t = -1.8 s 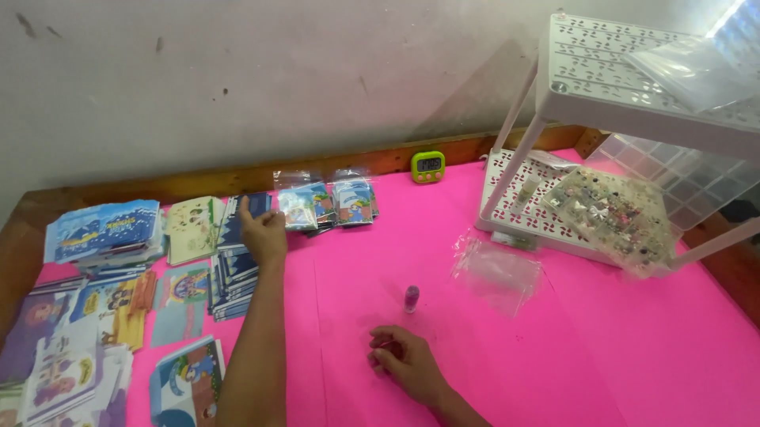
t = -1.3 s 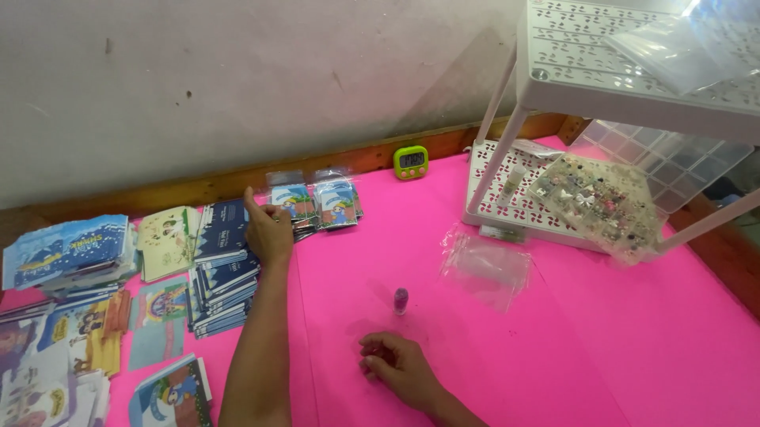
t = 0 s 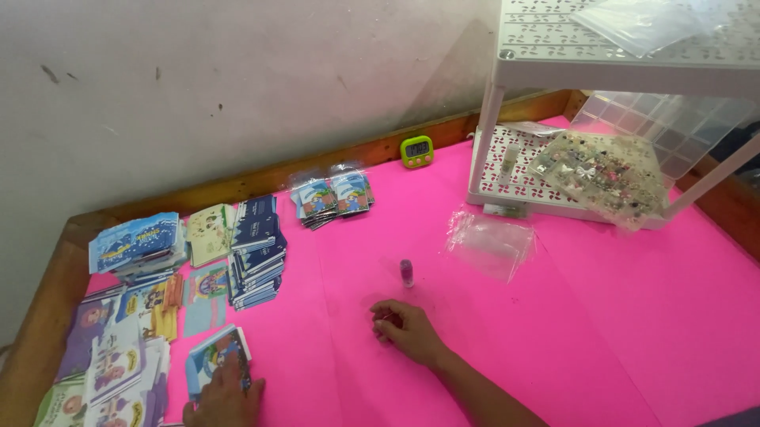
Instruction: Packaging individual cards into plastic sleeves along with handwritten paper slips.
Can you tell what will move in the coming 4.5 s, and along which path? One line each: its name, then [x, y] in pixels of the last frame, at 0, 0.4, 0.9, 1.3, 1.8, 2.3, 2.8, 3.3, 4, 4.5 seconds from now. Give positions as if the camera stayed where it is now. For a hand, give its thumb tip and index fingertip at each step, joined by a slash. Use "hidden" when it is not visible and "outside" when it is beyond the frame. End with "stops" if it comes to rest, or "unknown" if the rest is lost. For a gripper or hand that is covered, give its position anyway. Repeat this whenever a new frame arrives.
blue cartoon card envelope: [217, 361] [291, 340] [361, 312] [354, 325] [356, 335] [362, 342] [370, 347] stops
purple glue stick: [406, 274] [406, 274] [406, 274] [406, 274] [406, 274] [390, 282] [391, 296] [379, 303] [393, 308] [402, 307]
left hand: [262, 385]/[231, 353] [294, 368]/[287, 337] [353, 330]/[342, 289] [339, 319]/[334, 296] [340, 325]/[337, 292] [345, 326]/[347, 296] [356, 327]/[352, 291] stops
right hand: [378, 326]/[370, 312] [379, 325]/[372, 311] [382, 316]/[389, 288] [400, 303]/[403, 286] [405, 286]/[420, 257] [396, 295]/[397, 272] [391, 303]/[399, 280] [382, 312]/[377, 291] [394, 316]/[387, 301] [399, 312]/[396, 301]

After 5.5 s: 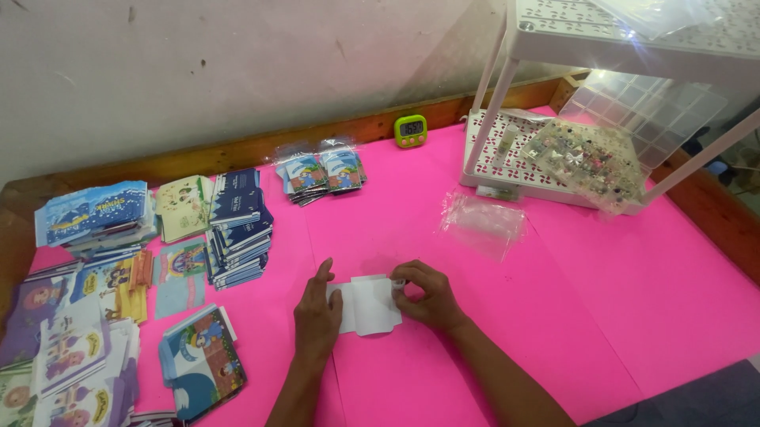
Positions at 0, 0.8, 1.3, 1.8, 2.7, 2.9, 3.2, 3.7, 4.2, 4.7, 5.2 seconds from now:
purple glue stick: [398, 285] [427, 249] [417, 244] [413, 252] stops
left hand: [332, 296]/[328, 262] [333, 286]/[335, 268] [368, 294]/[365, 262] [364, 297]/[369, 275] [366, 299]/[377, 277] [369, 298]/[377, 277] [369, 298]/[373, 277] [369, 299]/[375, 277] [363, 297]/[363, 280] [301, 280]/[305, 270] [358, 309]/[361, 278]
right hand: [397, 295]/[392, 278] [436, 260]/[437, 243] [418, 259]/[420, 233] [412, 264]/[419, 239] [404, 289]/[402, 284] [398, 290]/[392, 283] [395, 289]/[389, 282] [391, 307]/[387, 283] [392, 310]/[388, 278] [389, 312]/[387, 278] [398, 309]/[390, 279]

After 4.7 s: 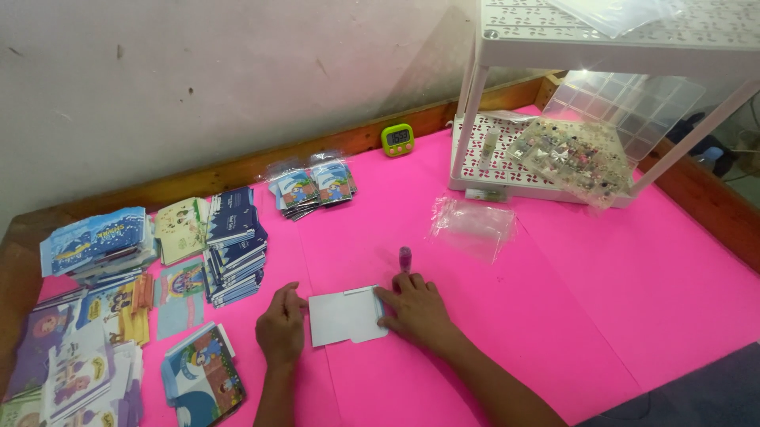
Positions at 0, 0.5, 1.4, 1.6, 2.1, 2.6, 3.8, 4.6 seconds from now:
blue cartoon card envelope: [349, 316] [367, 314] [365, 314] [365, 312] [362, 308] [348, 298] [350, 293] [352, 312]
left hand: [291, 294]/[296, 284] [349, 320]/[350, 289] [359, 334]/[355, 286] [363, 330]/[354, 287] [335, 307]/[328, 275] [340, 315]/[342, 300] [359, 328]/[355, 307] [347, 320]/[347, 320]
right hand: [381, 320]/[378, 286] [390, 317]/[381, 288] [376, 320]/[379, 285] [375, 320]/[384, 283] [368, 308]/[372, 303] [390, 284]/[387, 287] [360, 315]/[343, 308] [374, 298]/[369, 291]

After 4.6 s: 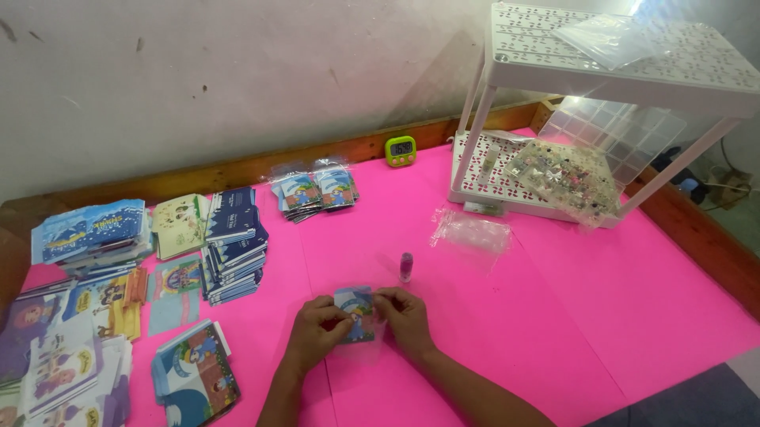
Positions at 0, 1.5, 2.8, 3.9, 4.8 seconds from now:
blue cartoon card envelope: [354, 314] [332, 294] [350, 288] [340, 299] [341, 313]
clear plastic sleeve: [360, 325] [368, 337] [373, 336] [356, 335] [355, 339]
left hand: [348, 322]/[348, 322] [320, 307]/[308, 275] [336, 313]/[317, 271] [325, 307]/[318, 277] [319, 301]/[322, 291]
right hand: [376, 301]/[371, 294] [362, 329]/[355, 308] [371, 303]/[365, 296] [367, 320]/[361, 300] [364, 324]/[359, 305]

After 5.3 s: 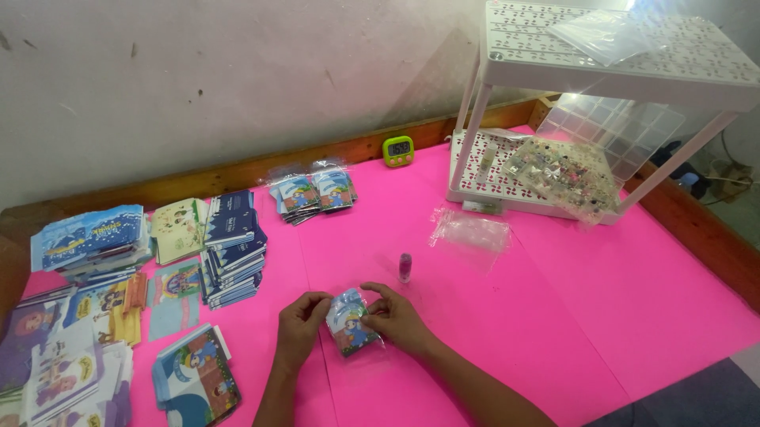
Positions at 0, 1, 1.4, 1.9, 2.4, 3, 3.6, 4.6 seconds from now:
blue cartoon card envelope: [350, 321] [354, 323] [358, 323] [351, 322] [356, 318] [355, 304] [308, 280] [307, 185]
clear plastic sleeve: [354, 329] [352, 321] [356, 319] [349, 318] [354, 314] [353, 298] [306, 276] [306, 180]
left hand: [327, 305]/[331, 299] [330, 306]/[334, 301] [337, 313]/[340, 303] [332, 309]/[337, 298] [333, 308]/[336, 297] [347, 320]/[328, 277] [308, 294]/[291, 269] [289, 196]/[270, 179]

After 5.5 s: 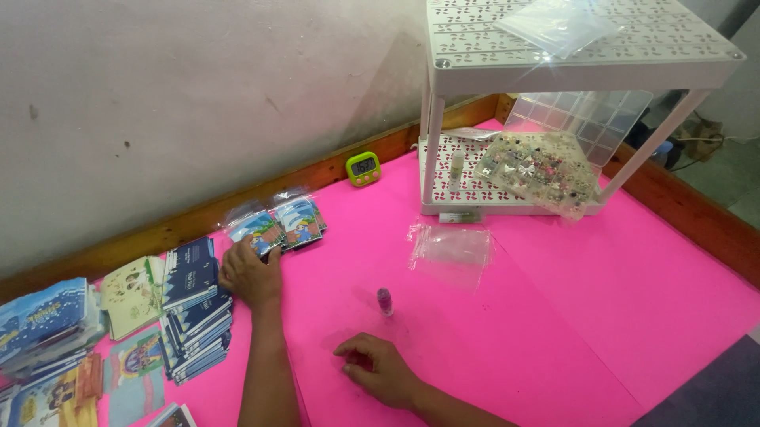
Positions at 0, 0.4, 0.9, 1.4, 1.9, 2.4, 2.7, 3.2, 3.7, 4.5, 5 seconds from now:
purple glue stick: [385, 302] [385, 302] [385, 302] [385, 302] [385, 302] [385, 302] [385, 302] [385, 302] [385, 302] [360, 327] [354, 337]
blue cartoon card envelope: [170, 420] [170, 420] [170, 420] [170, 420] [176, 426] [303, 340] [342, 357] [343, 366] [351, 364] [351, 367] [353, 370]
left hand: [280, 250]/[251, 238] [264, 254]/[266, 237] [271, 272]/[273, 260] [220, 383]/[208, 381] [208, 400]/[203, 389] [290, 366]/[283, 345] [315, 354]/[308, 336] [324, 350]/[328, 335] [324, 346]/[325, 333] [321, 353]/[312, 305] [338, 347]/[317, 305]
right hand: [349, 372]/[338, 357] [350, 370]/[337, 356] [350, 370]/[338, 356] [350, 365]/[339, 350] [349, 365]/[338, 350] [349, 360]/[342, 322] [357, 347]/[356, 325] [364, 345]/[360, 337] [378, 318]/[401, 281] [362, 336]/[367, 317] [354, 348]/[358, 322]

